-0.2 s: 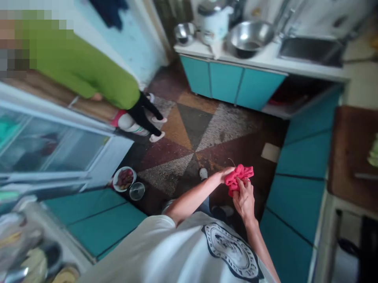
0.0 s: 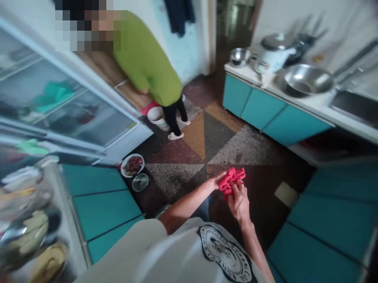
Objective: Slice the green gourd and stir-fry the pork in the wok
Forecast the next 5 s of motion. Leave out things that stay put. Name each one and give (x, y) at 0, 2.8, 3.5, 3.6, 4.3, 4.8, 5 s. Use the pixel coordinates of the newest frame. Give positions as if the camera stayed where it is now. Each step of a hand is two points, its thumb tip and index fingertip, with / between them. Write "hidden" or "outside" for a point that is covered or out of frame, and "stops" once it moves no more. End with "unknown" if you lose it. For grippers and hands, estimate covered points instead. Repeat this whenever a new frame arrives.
red cloth: (232, 179) (106, 96) (17, 30) (12, 23) (70, 53) (178, 251) outside
left hand: (235, 173)/(243, 174) (129, 108)/(131, 109) (38, 29)/outside (27, 18)/outside (100, 49)/(107, 61) (199, 203)/(200, 203) outside/(205, 277)
right hand: (231, 195)/(227, 180) (120, 85)/(122, 81) outside outside (136, 98)/(146, 97) (189, 197)/(204, 198) outside

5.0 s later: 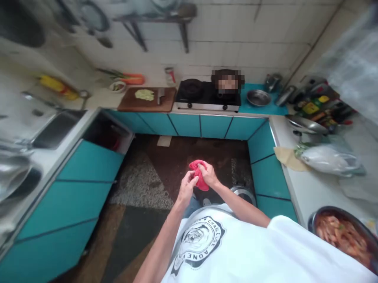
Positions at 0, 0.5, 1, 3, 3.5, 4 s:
red cloth: (199, 174) (222, 116) (255, 93) hidden hidden (253, 82)
left hand: (198, 176)/(197, 175) (217, 129)/(215, 132) (244, 114)/(243, 119) (189, 170)/(191, 172) unknown
right hand: (200, 164)/(195, 164) (219, 131)/(226, 124) (245, 117)/(247, 114) unknown

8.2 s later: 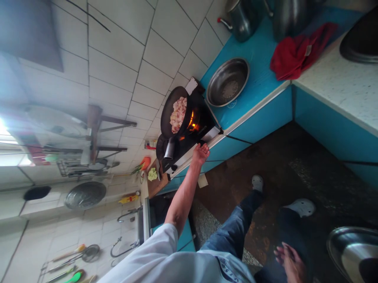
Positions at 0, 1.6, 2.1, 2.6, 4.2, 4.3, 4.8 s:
left hand: (200, 142)/(205, 144) (200, 145)/(203, 143) (200, 145)/(203, 143) (200, 145)/(204, 144) (200, 147)/(201, 149) (213, 152)/(215, 154) unknown

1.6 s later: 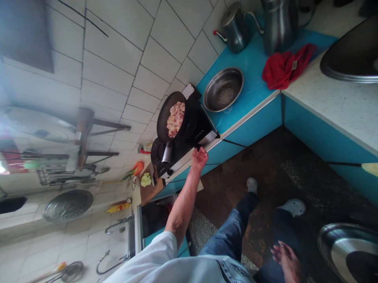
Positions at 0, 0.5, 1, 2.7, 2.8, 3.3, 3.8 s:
left hand: (197, 149)/(200, 147) (197, 149)/(201, 147) (198, 149)/(201, 148) (198, 151)/(200, 153) (211, 156)/(213, 158) unknown

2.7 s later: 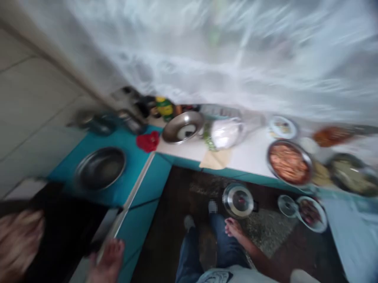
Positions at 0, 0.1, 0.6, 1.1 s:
white lace curtain: (230, 55) (230, 55) (230, 55) (349, 5)
left hand: (107, 241)/(112, 241) (130, 229)/(133, 229) (228, 170)/(221, 170) (360, 129)/(321, 133)
right hand: (224, 217)/(226, 221) (233, 215)/(235, 217) (303, 164)/(298, 165) outside/(376, 121)

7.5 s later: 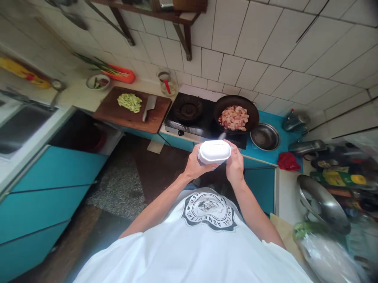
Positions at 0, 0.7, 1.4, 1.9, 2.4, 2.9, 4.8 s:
clear stacked spice container: (213, 159) (207, 169) (178, 149) (172, 142) (167, 149) (177, 148) (238, 132)
white oval lid: (214, 150) (207, 165) (162, 143) (154, 132) (140, 142) (175, 127) (302, 137)
left hand: (217, 166)/(206, 145) (217, 174)/(197, 157) (190, 149)/(177, 138) (171, 141)/(171, 138) (179, 152)/(168, 138) (183, 157)/(175, 139) (244, 138)/(234, 123)
right hand: (234, 148)/(224, 141) (220, 147)/(209, 150) (175, 154)/(170, 140) (163, 147)/(155, 141) (158, 159)/(147, 140) (176, 140)/(179, 120) unknown

